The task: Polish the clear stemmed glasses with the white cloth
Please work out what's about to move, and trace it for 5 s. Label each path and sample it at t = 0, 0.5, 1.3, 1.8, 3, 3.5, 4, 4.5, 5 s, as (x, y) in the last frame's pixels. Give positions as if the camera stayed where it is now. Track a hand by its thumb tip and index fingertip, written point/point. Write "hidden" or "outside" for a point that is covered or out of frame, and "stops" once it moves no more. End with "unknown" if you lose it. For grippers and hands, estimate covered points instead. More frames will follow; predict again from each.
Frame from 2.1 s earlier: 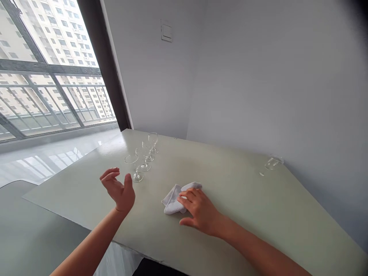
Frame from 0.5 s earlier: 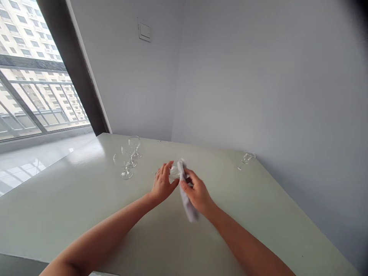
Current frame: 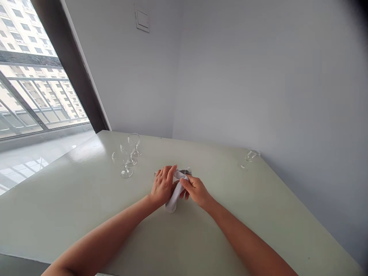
white cloth: (177, 190) (197, 174) (182, 176) (180, 182) (199, 213) (190, 208) (197, 209) (193, 226) (186, 218)
clear stemmed glass: (175, 177) (186, 186) (175, 176) (175, 181) (187, 208) (185, 194) (187, 200) (180, 222) (182, 201)
left hand: (175, 179)/(177, 167) (188, 198)/(184, 178) (179, 183)/(175, 169) (175, 182)/(176, 168) (188, 205)/(183, 214) (184, 198)/(185, 187) (183, 203)/(184, 197) (178, 220)/(166, 229) (182, 210)/(179, 200)
right hand: (181, 180)/(176, 184) (211, 163)/(196, 163) (187, 179)/(184, 171) (178, 188)/(172, 181) (202, 229)/(195, 220) (196, 196)/(188, 199) (196, 210)/(195, 214) (195, 250)/(195, 251) (186, 213)/(183, 215)

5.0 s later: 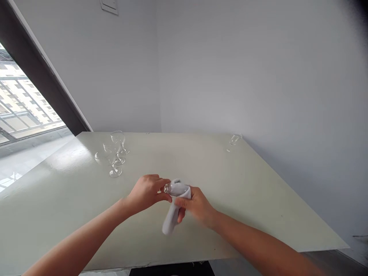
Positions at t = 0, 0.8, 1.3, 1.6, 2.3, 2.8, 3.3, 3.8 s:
white cloth: (176, 202) (191, 160) (178, 163) (179, 158) (175, 187) (174, 162) (177, 176) (171, 186)
clear stemmed glass: (170, 189) (161, 173) (170, 173) (172, 160) (177, 161) (157, 157) (162, 155) (179, 148)
left hand: (172, 197)/(169, 188) (166, 181)/(165, 185) (170, 179)/(172, 168) (171, 166)/(172, 157) (181, 165)/(179, 154) (167, 155)/(161, 152) (165, 151)/(162, 150) (186, 157)/(176, 144)
right hand: (175, 198)/(173, 201) (190, 186)/(183, 169) (185, 154)/(181, 159) (186, 155)/(179, 154) (182, 170)/(178, 175) (178, 177)/(173, 171) (179, 170)/(178, 173) (180, 162)/(177, 161)

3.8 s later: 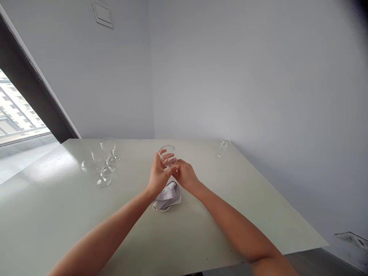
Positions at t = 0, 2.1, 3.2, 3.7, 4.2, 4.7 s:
white cloth: (168, 196) (168, 196) (173, 188) (179, 176) (158, 196) (157, 197)
clear stemmed glass: (168, 156) (215, 152) (211, 151) stops
clear stemmed glass: (95, 169) (95, 169) (117, 165) (160, 170) (156, 177) (157, 177)
left hand: (176, 164)/(167, 151) (175, 265)/(195, 256) (125, 174)/(119, 166) (159, 178)/(151, 164) (155, 183)/(155, 170) (153, 181)/(157, 171)
right hand: (171, 169)/(168, 168) (215, 162)/(217, 157) (174, 165)/(172, 169) (182, 160)/(180, 165) (157, 187)/(155, 186) (161, 177)/(159, 182)

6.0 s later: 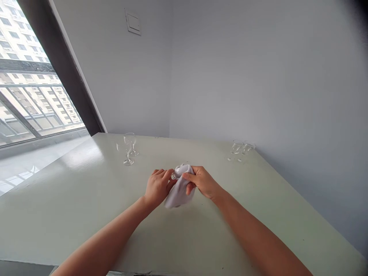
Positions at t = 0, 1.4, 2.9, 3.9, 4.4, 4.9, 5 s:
white cloth: (181, 189) (205, 161) (183, 188) (191, 167) (179, 182) (179, 189) (178, 192)
clear stemmed glass: (177, 173) (177, 169) (181, 169) (156, 165) (163, 167) (166, 168) (163, 165)
left hand: (177, 179)/(176, 174) (173, 178)/(172, 186) (179, 186)/(181, 168) (160, 162)/(156, 161) (165, 166)/(170, 168) (170, 171)/(158, 159) (168, 169)/(155, 158)
right hand: (184, 174)/(182, 176) (202, 175)/(193, 165) (179, 178)/(180, 178) (190, 171)/(188, 171) (177, 185)/(174, 183) (179, 173)/(170, 182) (177, 174)/(172, 186)

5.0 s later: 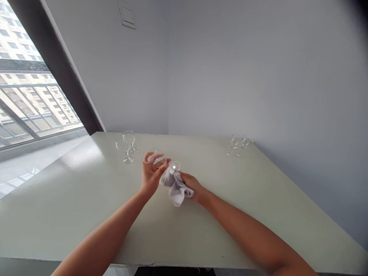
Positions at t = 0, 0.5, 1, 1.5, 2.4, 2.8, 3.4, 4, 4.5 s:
white cloth: (177, 187) (182, 196) (182, 196) (182, 196) hidden hidden hidden (186, 192) (196, 183)
clear stemmed glass: (162, 161) (178, 161) (223, 143) stops
clear stemmed glass: (125, 150) (125, 150) (125, 150) (125, 150) (125, 151) (124, 151) (178, 166) (180, 173) (182, 174)
left hand: (167, 165)/(154, 154) (183, 180)/(169, 159) (180, 178)/(179, 169) (178, 175)/(176, 168) unknown
right hand: (177, 170)/(172, 182) (182, 168)/(180, 166) (217, 149)/(216, 151) (220, 153)/(220, 151) unknown

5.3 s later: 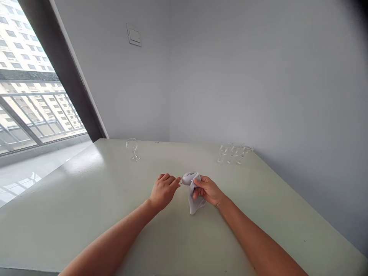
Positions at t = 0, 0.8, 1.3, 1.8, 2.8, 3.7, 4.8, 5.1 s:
white cloth: (194, 191) (198, 191) (201, 192) (195, 192) (195, 184) (181, 186) (180, 183) (180, 198)
clear stemmed glass: (183, 181) (186, 189) (189, 186) (187, 183) (186, 189) (183, 162) (170, 165) (166, 161)
left hand: (179, 185)/(183, 181) (185, 187)/(184, 198) (187, 191)/(188, 190) (181, 187)/(185, 178) (186, 196)/(182, 196) (184, 165)/(182, 156) (169, 165)/(175, 164) (165, 161)/(165, 158)
right hand: (195, 179)/(191, 182) (199, 193)/(197, 195) (202, 195)/(200, 197) (195, 193)/(192, 197) (196, 187)/(188, 183) (188, 170)/(184, 175) (187, 182)/(183, 179) (181, 189)/(179, 195)

